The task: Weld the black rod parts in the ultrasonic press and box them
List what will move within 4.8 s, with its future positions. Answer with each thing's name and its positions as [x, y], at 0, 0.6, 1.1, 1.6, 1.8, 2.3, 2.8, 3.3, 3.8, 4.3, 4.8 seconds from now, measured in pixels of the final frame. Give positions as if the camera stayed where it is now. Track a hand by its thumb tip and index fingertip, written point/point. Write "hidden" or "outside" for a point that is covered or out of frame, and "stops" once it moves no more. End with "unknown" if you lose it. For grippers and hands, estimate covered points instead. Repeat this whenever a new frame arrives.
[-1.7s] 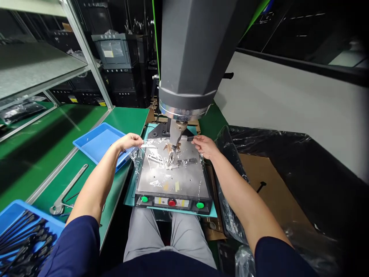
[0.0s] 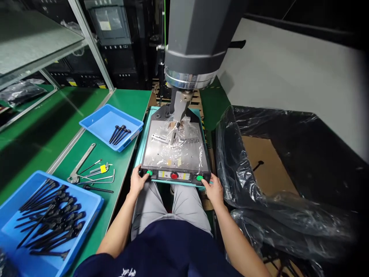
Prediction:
clear plastic film sheet: [178, 145] [178, 145] [178, 145] [178, 145] [178, 145] [176, 155] [174, 192] [171, 188] [177, 192] stops
black plastic rod with knob head: [176, 130] [176, 130] [176, 130] [176, 130] [176, 130] [176, 130] [176, 130] [176, 130] [177, 130] [185, 146] [166, 169]
left hand: [148, 173]/[142, 164] [147, 174]/[142, 163] [146, 175]/[142, 163] [142, 162]/[138, 156] [152, 157]/[145, 149] [152, 164]/[144, 152] [151, 195]/[145, 183] [153, 173]/[154, 173] [178, 125]/[177, 126] [185, 140]/[184, 138] [163, 164]/[164, 155]
right hand: [203, 179]/[208, 173] [205, 180]/[208, 172] [206, 182]/[208, 172] [209, 172]/[212, 165] [199, 163]/[204, 155] [202, 170]/[206, 162] [201, 204]/[205, 196] [201, 198]/[206, 191] [210, 190]/[214, 184] [198, 164]/[197, 155] [168, 173]/[163, 176]

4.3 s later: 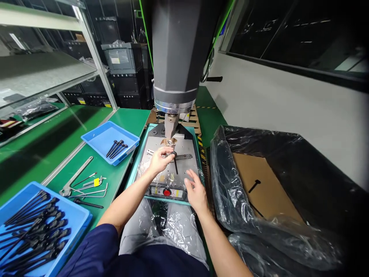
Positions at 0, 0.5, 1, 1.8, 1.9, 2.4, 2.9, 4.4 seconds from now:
black plastic rod with knob head: [175, 161] [152, 184] [139, 187] [137, 190] [137, 190] [136, 190] [135, 191] [118, 146]
left hand: [174, 155]/[174, 153] [152, 177]/[154, 169] [141, 180]/[140, 173] [140, 183]/[137, 174] [141, 183]/[138, 174] [142, 182]/[138, 173] [144, 183]/[139, 172] [123, 145]/[120, 140]
right hand: [186, 179]/[188, 171] [156, 187]/[152, 190] [144, 191]/[140, 193] [142, 192]/[140, 195] [142, 192]/[140, 195] [141, 194]/[141, 196] [140, 194]/[140, 199] [166, 189]/[164, 189]

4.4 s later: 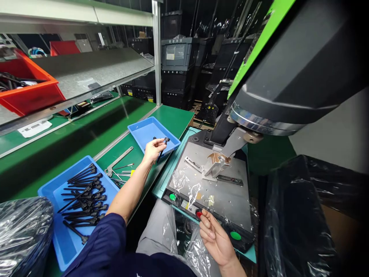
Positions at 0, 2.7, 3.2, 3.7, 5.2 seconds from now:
black plastic rod with knob head: hidden hidden [246, 225] [213, 216] hidden
left hand: [167, 145]/[164, 139] [185, 241]/[186, 235] [228, 225]/[228, 209] [218, 223]/[216, 205] outside

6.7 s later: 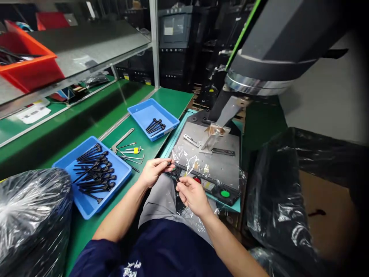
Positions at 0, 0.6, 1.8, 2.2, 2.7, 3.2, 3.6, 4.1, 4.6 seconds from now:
black plastic rod with knob head: [184, 183] [176, 179] [199, 171] [208, 167] [213, 143] [214, 136] stops
small black plastic cap: [172, 162] [176, 168] [201, 163] [211, 159] [216, 135] [218, 129] stops
left hand: [169, 163]/[172, 160] [172, 169]/[174, 163] [203, 168]/[204, 160] [214, 163]/[213, 158] [221, 138]/[217, 136] [219, 131]/[219, 129] [219, 129]/[219, 130] [195, 129]/[194, 128] [183, 152]/[183, 150]
right hand: [177, 183]/[178, 183] [176, 180]/[176, 181] [203, 173]/[202, 175] [215, 170]/[211, 172] [221, 162]/[221, 157] [225, 177]/[225, 173] [227, 179]/[225, 174] [239, 163]/[244, 160] [237, 165]/[240, 168]

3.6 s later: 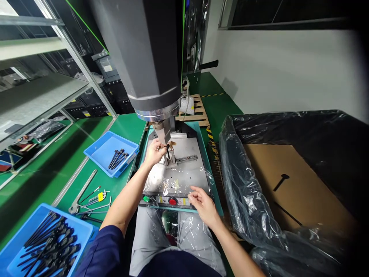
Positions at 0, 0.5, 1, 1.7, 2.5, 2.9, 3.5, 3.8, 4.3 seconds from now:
clear plastic film sheet: [179, 206] [179, 206] [177, 202] [156, 162] [163, 161] [164, 160] [160, 163] stops
left hand: [166, 148]/[167, 147] [148, 154]/[148, 153] [150, 178]/[150, 175] [128, 158]/[128, 158] [170, 152]/[169, 144] [171, 152]/[171, 144] [158, 154]/[155, 140] [125, 191]/[124, 185] [145, 199]/[139, 190]
right hand: [190, 195]/[190, 188] [200, 169]/[204, 163] [198, 172]/[202, 174] [178, 143]/[183, 139] [173, 135]/[177, 136] [173, 135]/[177, 139] [181, 150]/[177, 142] [216, 194]/[216, 186] [206, 206]/[212, 200]

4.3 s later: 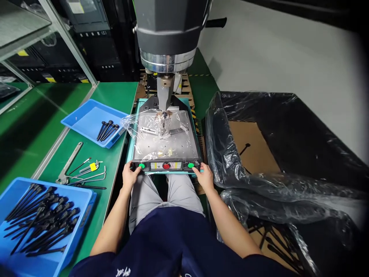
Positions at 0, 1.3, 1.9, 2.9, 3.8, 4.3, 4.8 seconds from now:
clear plastic film sheet: [159, 131] [159, 131] [159, 131] [160, 146] [166, 172] [169, 174] [171, 175]
left hand: [140, 166]/[133, 160] [140, 170]/[133, 161] [138, 170]/[133, 161] [131, 154]/[125, 145] [143, 174]/[133, 163] [147, 149]/[147, 147] [164, 117]/[164, 117]
right hand: [194, 167]/[198, 163] [194, 170]/[198, 164] [197, 170]/[199, 163] [192, 150]/[192, 152] [187, 178]/[188, 177] [192, 162]/[194, 156] [179, 160]/[178, 155]

